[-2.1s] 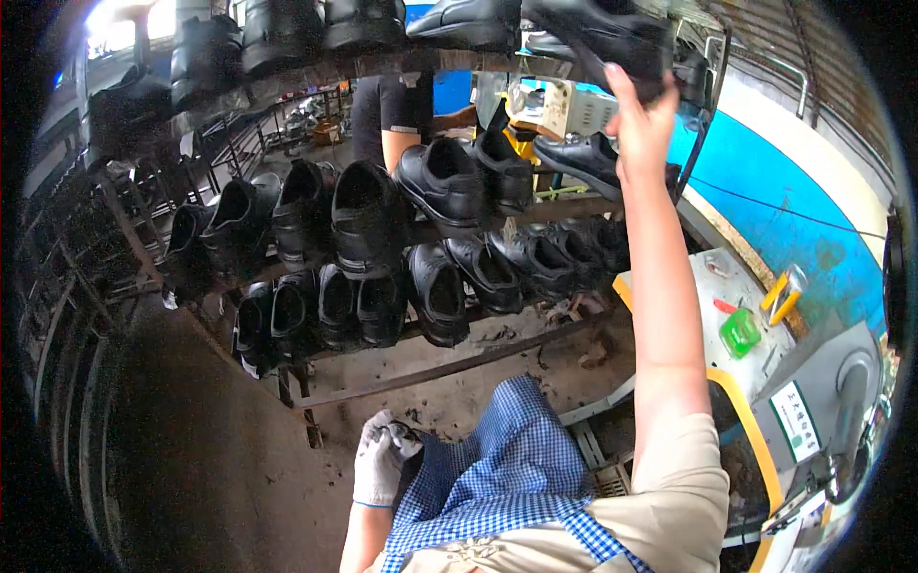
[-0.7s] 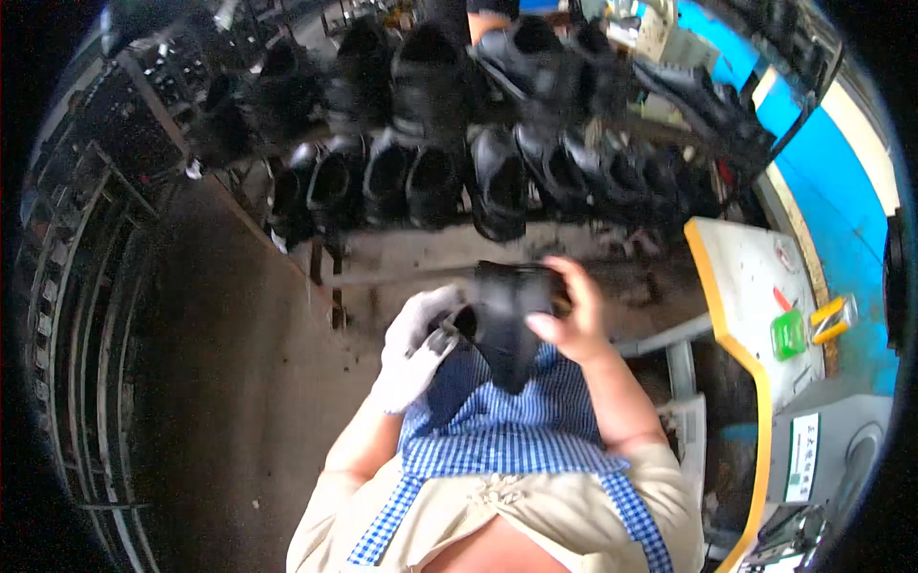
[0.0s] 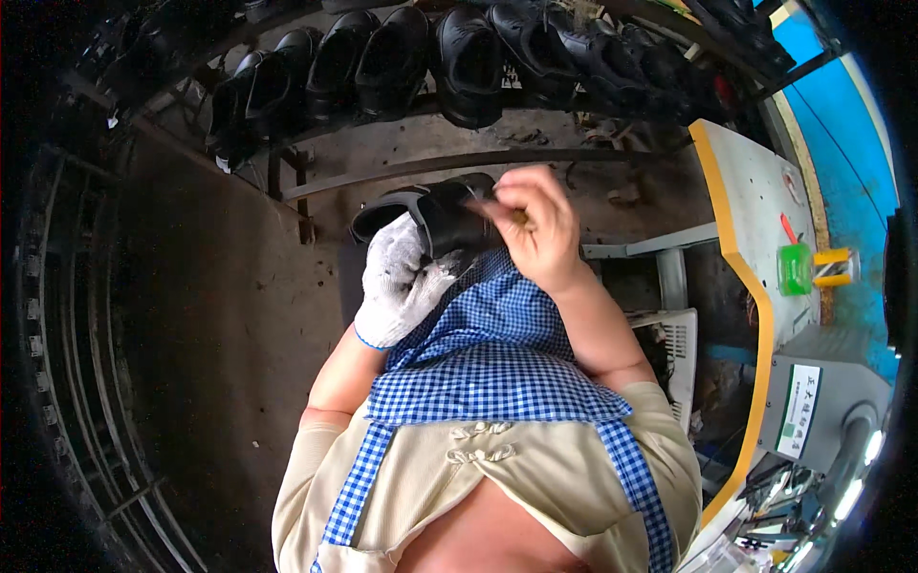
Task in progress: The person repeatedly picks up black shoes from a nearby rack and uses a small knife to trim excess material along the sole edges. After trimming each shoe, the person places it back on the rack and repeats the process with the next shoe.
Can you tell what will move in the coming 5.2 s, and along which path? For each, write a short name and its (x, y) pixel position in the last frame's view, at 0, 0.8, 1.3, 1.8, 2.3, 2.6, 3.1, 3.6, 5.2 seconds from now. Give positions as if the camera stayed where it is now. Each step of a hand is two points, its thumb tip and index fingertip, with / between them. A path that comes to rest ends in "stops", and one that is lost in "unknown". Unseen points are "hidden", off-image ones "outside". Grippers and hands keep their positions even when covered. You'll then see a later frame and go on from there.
black lace-up shoe: (435, 218) (434, 190) (427, 216) (387, 257) (412, 288) (414, 288) (416, 291) (411, 287) (423, 200)
small yellow-handled knife: (502, 215) (502, 188) (500, 205) (497, 220) (445, 231) (446, 227) (452, 231) (448, 218) (576, 165)
left hand: (460, 259)/(460, 228) (460, 293)/(480, 276) (327, 222)/(304, 183) (386, 244)/(363, 179) (418, 269)/(407, 203) (419, 266)/(409, 203) (419, 272)/(406, 209) (412, 265)/(399, 202) (288, 205)/(298, 178)
right hand: (487, 203)/(501, 192) (503, 239)/(483, 224) (525, 257)/(487, 236) (492, 231)/(476, 235) (484, 249)/(447, 222) (487, 244)/(455, 224) (504, 244)/(466, 228) (496, 234)/(461, 216) (535, 249)/(533, 189)

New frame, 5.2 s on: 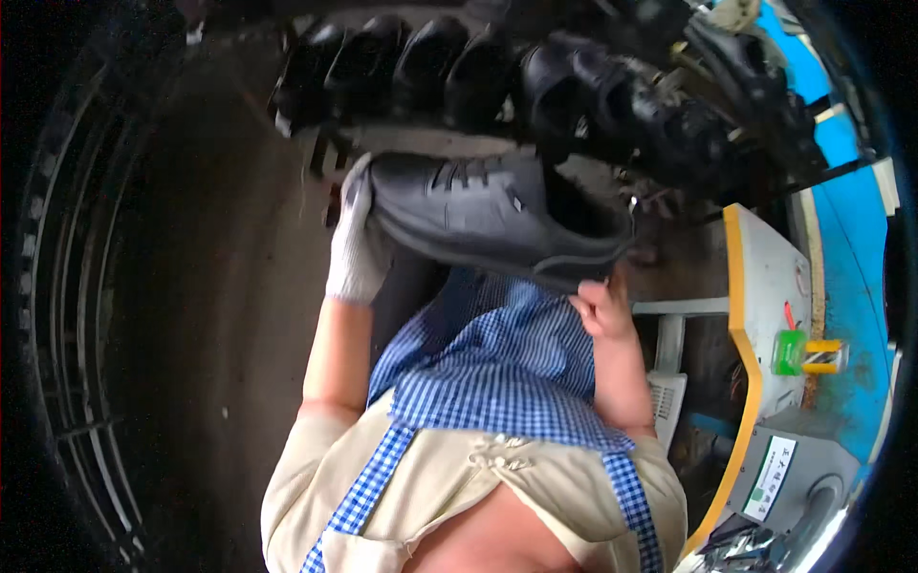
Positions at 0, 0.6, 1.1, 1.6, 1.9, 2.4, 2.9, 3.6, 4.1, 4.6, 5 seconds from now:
black lace-up shoe: hidden hidden hidden outside (436, 202) (466, 288) (470, 306) (462, 297) (419, 241) (491, 205) hidden
small yellow-handled knife: (631, 222) hidden hidden (593, 273) (490, 329) (527, 214) (520, 255) (543, 230) (526, 324) (639, 234) hidden
left hand: (360, 183)/(371, 159) (422, 242)/(439, 226) (407, 240)/(417, 224) (409, 234)/(436, 201) (397, 149)/(373, 115) (470, 262)/(463, 194) (477, 284)/(466, 215) (459, 270)/(450, 203) (325, 178)/(372, 163) (344, 190)/(365, 172) (382, 221)/(399, 195)

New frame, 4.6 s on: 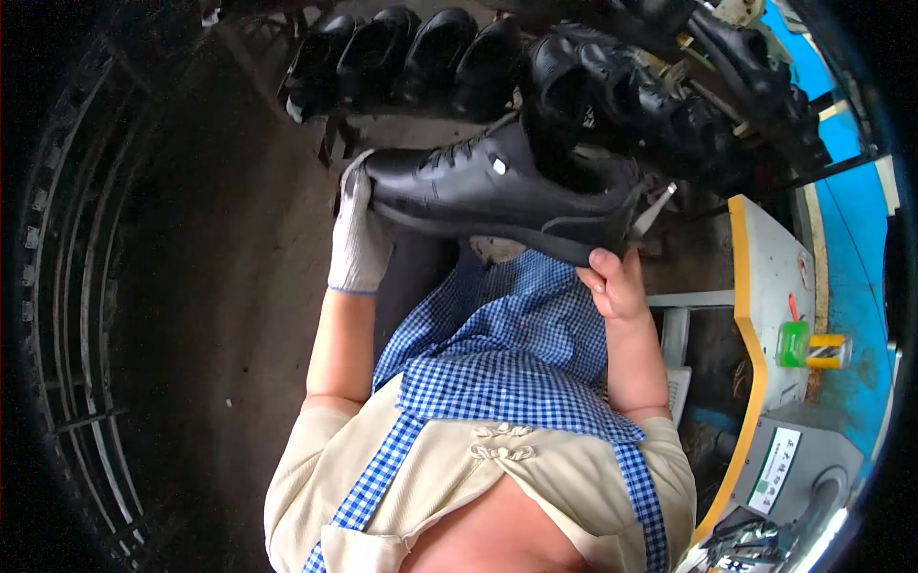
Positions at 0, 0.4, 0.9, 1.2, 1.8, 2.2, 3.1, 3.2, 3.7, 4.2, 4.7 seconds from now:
black lace-up shoe: hidden hidden hidden hidden (397, 185) (430, 249) (478, 304) (486, 308) (484, 304) (400, 250) (466, 210)
small yellow-handled knife: (645, 219) hidden hidden hidden (474, 309) (507, 177) (535, 294) (541, 296) (550, 280) (532, 301) (568, 210)
left hand: (354, 175)/(373, 159) (391, 205)/(408, 181) (381, 218)/(403, 202) (393, 213)/(409, 196) (300, 135)/(318, 116) (411, 212)/(396, 148) (508, 287)/(517, 221) (518, 295)/(529, 229) (509, 283)/(513, 216) (303, 178)/(349, 154) (368, 218)/(388, 206)
right hand: (594, 255)/(587, 213) (851, 149)/(865, 133) unknown

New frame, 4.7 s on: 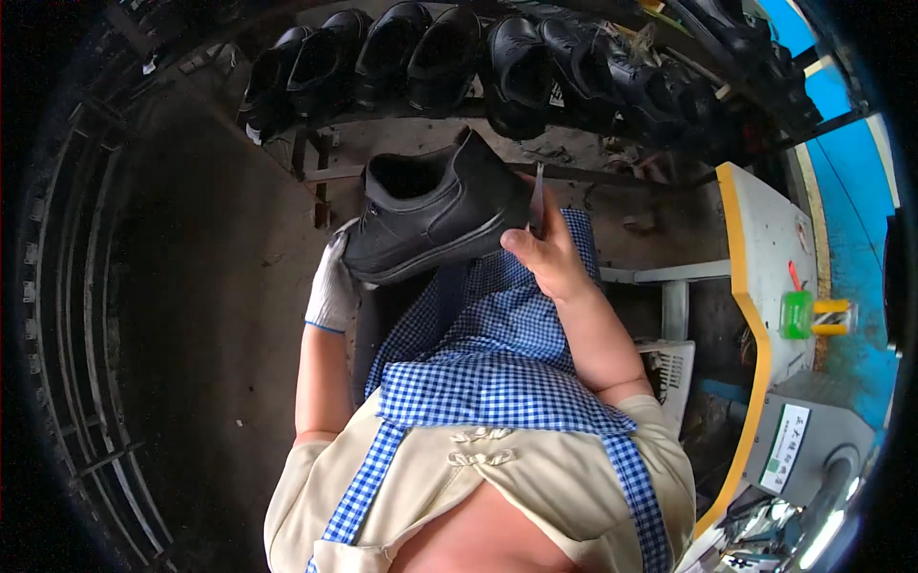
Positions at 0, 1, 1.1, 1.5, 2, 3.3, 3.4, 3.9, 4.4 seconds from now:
black lace-up shoe: hidden hidden hidden hidden (199, 64) (425, 306) (428, 305) (425, 307) (366, 258)
small yellow-handled knife: (538, 205) hidden hidden hidden (291, 252) (485, 247) (469, 242) (489, 240) (547, 254)
left hand: (340, 233)/(360, 217) (353, 253)/(368, 235) (348, 255)/(365, 237) (336, 245)/(347, 230) (226, 280)/(260, 202) (419, 296)/(400, 212) (423, 290)/(401, 208) (419, 293)/(396, 213) (261, 227)/(292, 180)

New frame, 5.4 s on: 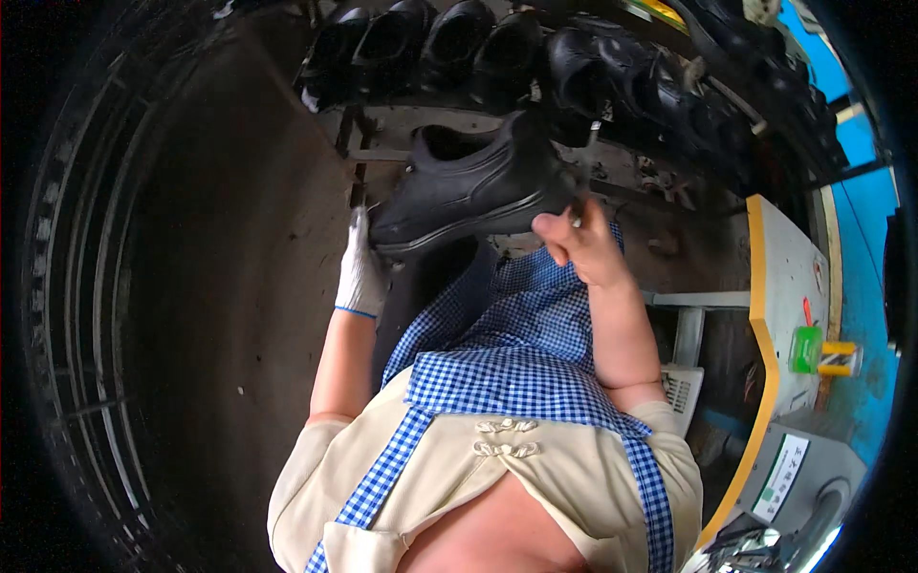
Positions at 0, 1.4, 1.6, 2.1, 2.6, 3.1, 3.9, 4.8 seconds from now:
black lace-up shoe: (473, 186) (458, 193) (449, 195) (451, 194) (342, 51) hidden hidden hidden
small yellow-handled knife: (584, 179) (537, 170) (544, 200) (543, 196) (488, 210) (494, 235) (510, 225) (583, 139)
left hand: (363, 215)/(388, 210) (458, 223)/(455, 198) (438, 218)/(435, 188) (464, 276)/(467, 257) (409, 216)/(333, 181) unknown
right hand: (531, 224)/(531, 191) (530, 182)/(542, 174) (521, 201)/(525, 188) (532, 199)/(498, 203) (437, 239)/(458, 95) (464, 248)/(460, 185) (481, 235)/(465, 223) (524, 169)/(530, 142)

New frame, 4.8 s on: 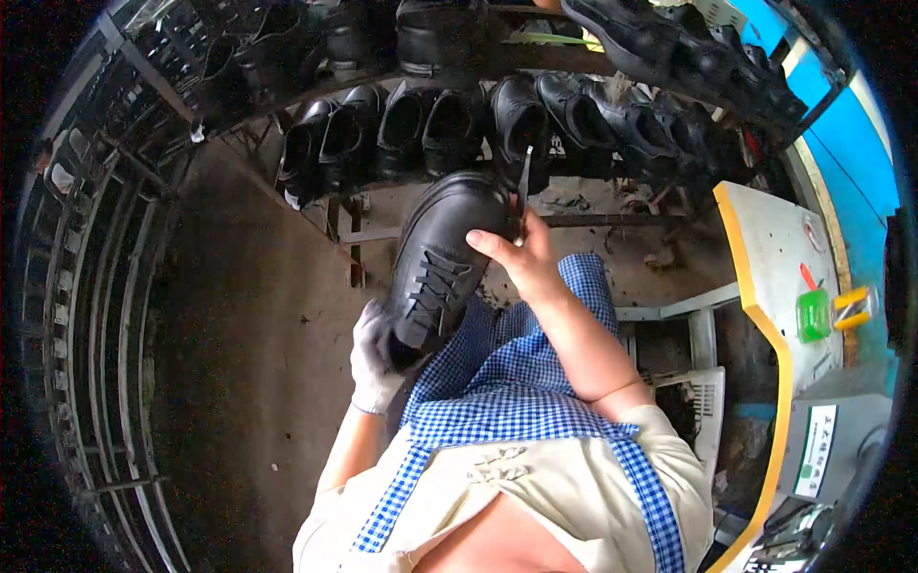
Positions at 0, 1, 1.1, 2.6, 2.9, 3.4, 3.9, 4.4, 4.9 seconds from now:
black lace-up shoe: (442, 265) (447, 349) (447, 352) (501, 258) (512, 260) (475, 256) (470, 266) (450, 264) (469, 279)
small yellow-handled knife: (522, 193) (494, 334) (496, 334) (593, 274) (566, 284) (519, 301) (522, 300) (515, 319) (533, 340)
left hand: (407, 341)/(380, 310) (476, 335)/(477, 275) (482, 340)/(484, 278) (428, 271)/(448, 267) (450, 270)/(456, 248) (506, 295)/(508, 264) (502, 303)/(509, 278) (505, 322)/(502, 291) (501, 324)/(508, 296)
right hand: (472, 236)/(478, 207) (526, 308)/(513, 303) (529, 311)/(521, 305) (526, 309)/(553, 214) (523, 301)/(546, 218) (534, 272)/(527, 251) (535, 277)/(536, 263) (541, 291)/(538, 281) (537, 296)/(543, 289)

